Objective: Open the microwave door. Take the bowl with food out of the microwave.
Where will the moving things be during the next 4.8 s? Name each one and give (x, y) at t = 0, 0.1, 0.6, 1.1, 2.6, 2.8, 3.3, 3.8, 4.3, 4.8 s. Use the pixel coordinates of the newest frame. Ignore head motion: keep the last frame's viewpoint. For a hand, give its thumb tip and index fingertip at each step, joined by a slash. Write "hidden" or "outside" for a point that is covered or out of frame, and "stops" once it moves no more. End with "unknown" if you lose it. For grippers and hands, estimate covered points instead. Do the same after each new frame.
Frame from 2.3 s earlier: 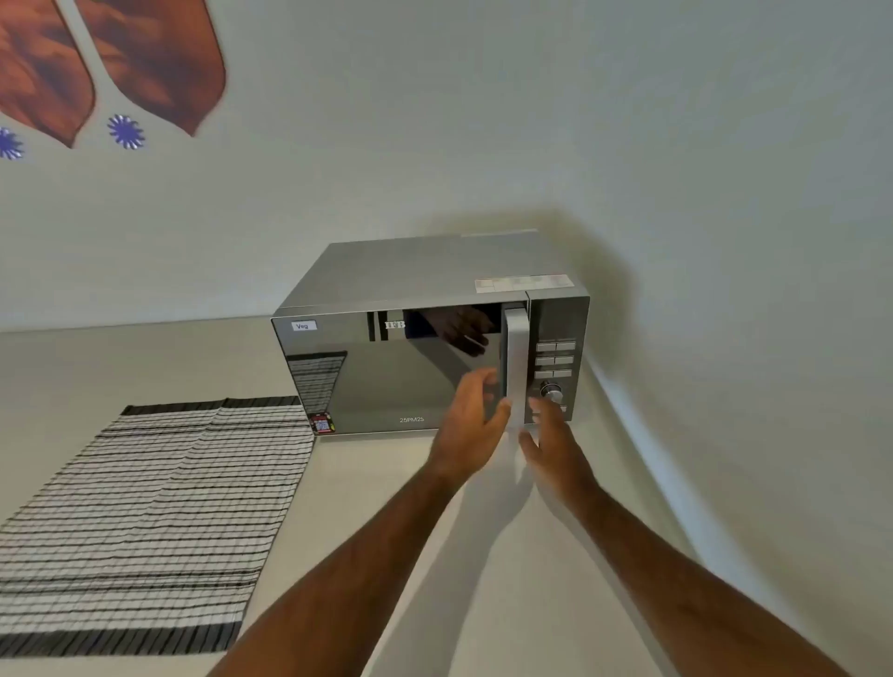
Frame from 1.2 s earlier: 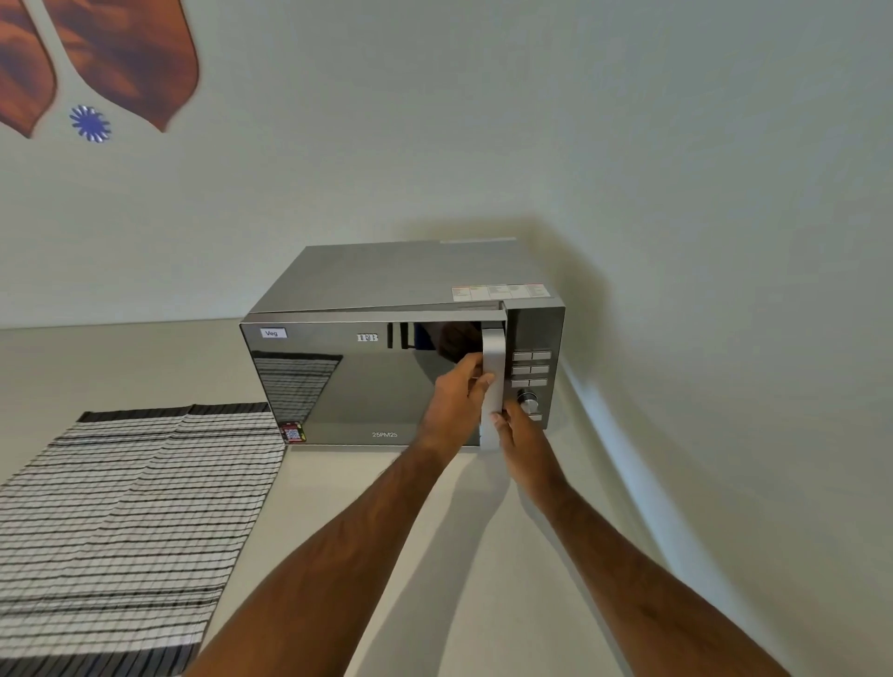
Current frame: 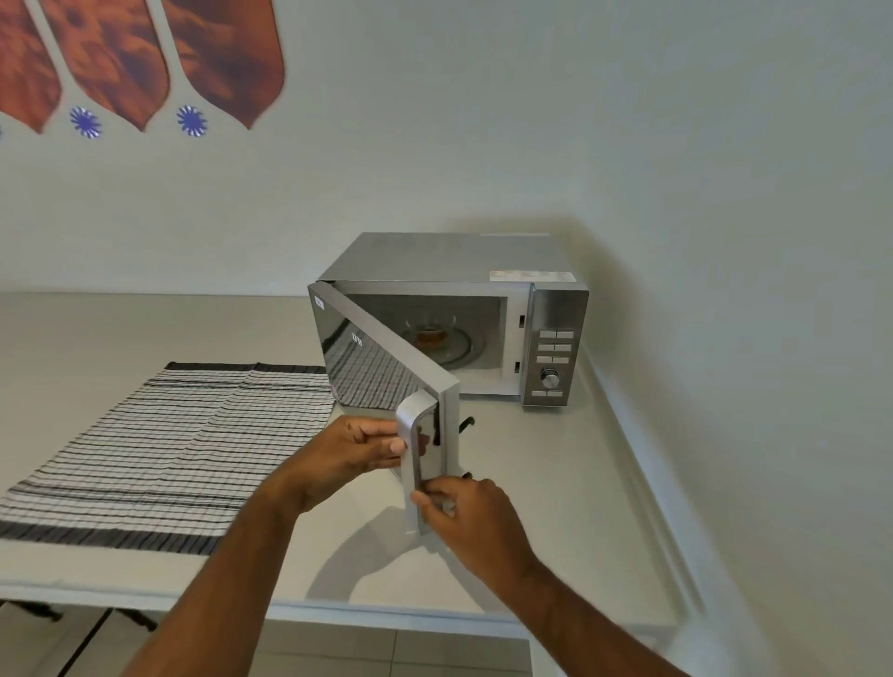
mirrored microwave door with silver handle: (374, 380) (363, 381) (314, 404) (275, 414) (275, 403) stops
glass bowl of orange food: (431, 331) (431, 331) (431, 331) (431, 331) (431, 331) (431, 331) (432, 335) (432, 337) (443, 353) (451, 405)
left hand: (402, 437)/(415, 432) (376, 445)/(391, 440) (223, 443)/(274, 467) (119, 440)/(172, 440) (424, 331)/(412, 335) (418, 328)/(412, 329) (419, 318)/(413, 321) (411, 325)/(415, 334) (420, 339)/(426, 346) (421, 399)/(423, 390)
right hand: (417, 492)/(418, 488) (406, 498)/(408, 501) (422, 477)/(424, 512) (478, 449)/(483, 482) (449, 353)/(448, 354) (450, 344)/(448, 340) (444, 317)/(447, 326) (449, 328)/(447, 331) (462, 347)/(462, 350) (476, 397)/(477, 404)

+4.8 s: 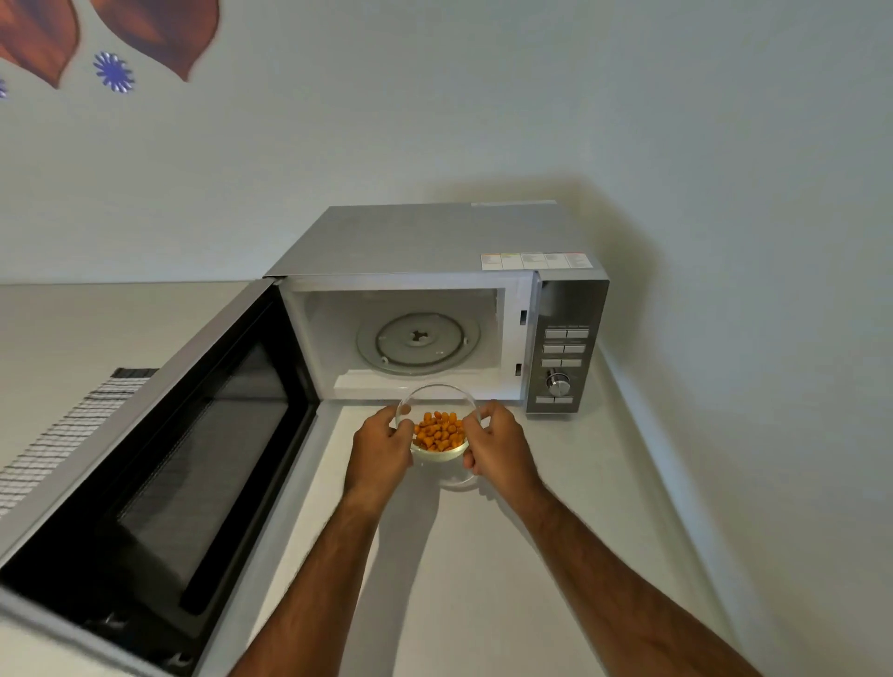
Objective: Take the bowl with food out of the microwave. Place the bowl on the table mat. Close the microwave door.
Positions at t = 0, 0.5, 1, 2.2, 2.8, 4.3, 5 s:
mirrored microwave door with silver handle: (199, 454) (199, 454) (199, 454) (199, 454) (199, 454) (243, 458) (351, 418)
glass bowl of orange food: (438, 424) (417, 514) (317, 625) outside (35, 568) (60, 545) (60, 545)
left hand: (400, 421)/(405, 406) (366, 512)/(374, 487) (237, 637)/(261, 601) outside outside (128, 586)/(179, 573) (390, 508)/(397, 492)
right hand: (469, 415)/(470, 422) (450, 499)/(456, 509) (351, 606)/(365, 631) outside (31, 566)/(53, 563) unknown

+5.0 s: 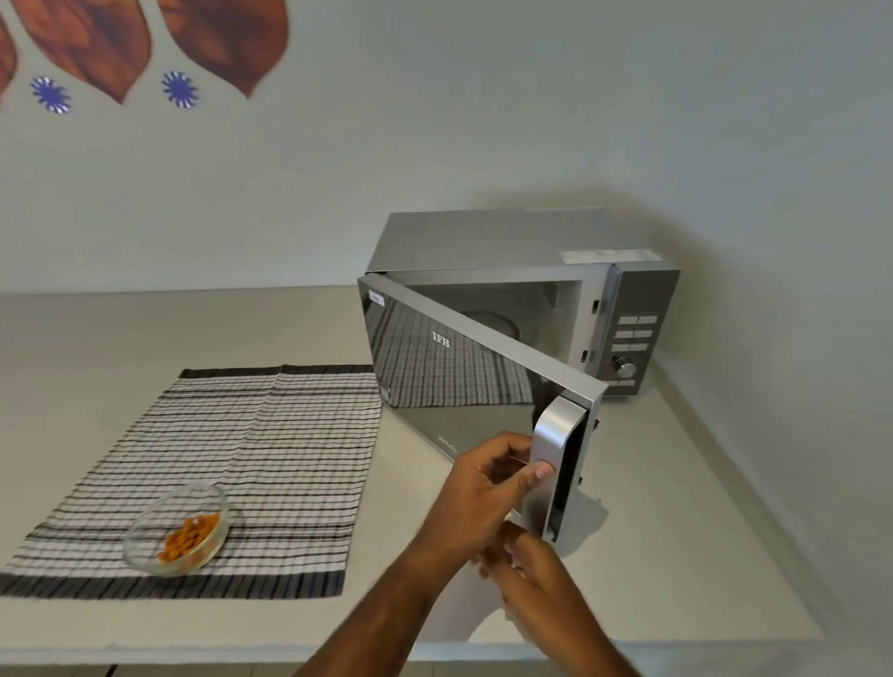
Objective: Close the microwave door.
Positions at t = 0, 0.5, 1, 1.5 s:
mirrored microwave door with silver handle: (467, 394) (479, 368) (480, 349) (475, 346)
left hand: (546, 457)/(548, 444) (600, 393)/(596, 382) (606, 346)/(599, 343) (602, 332)/(593, 327)
right hand: (485, 543)/(476, 549) (581, 463)/(582, 454) (595, 406)/(587, 410) (590, 391)/(583, 388)

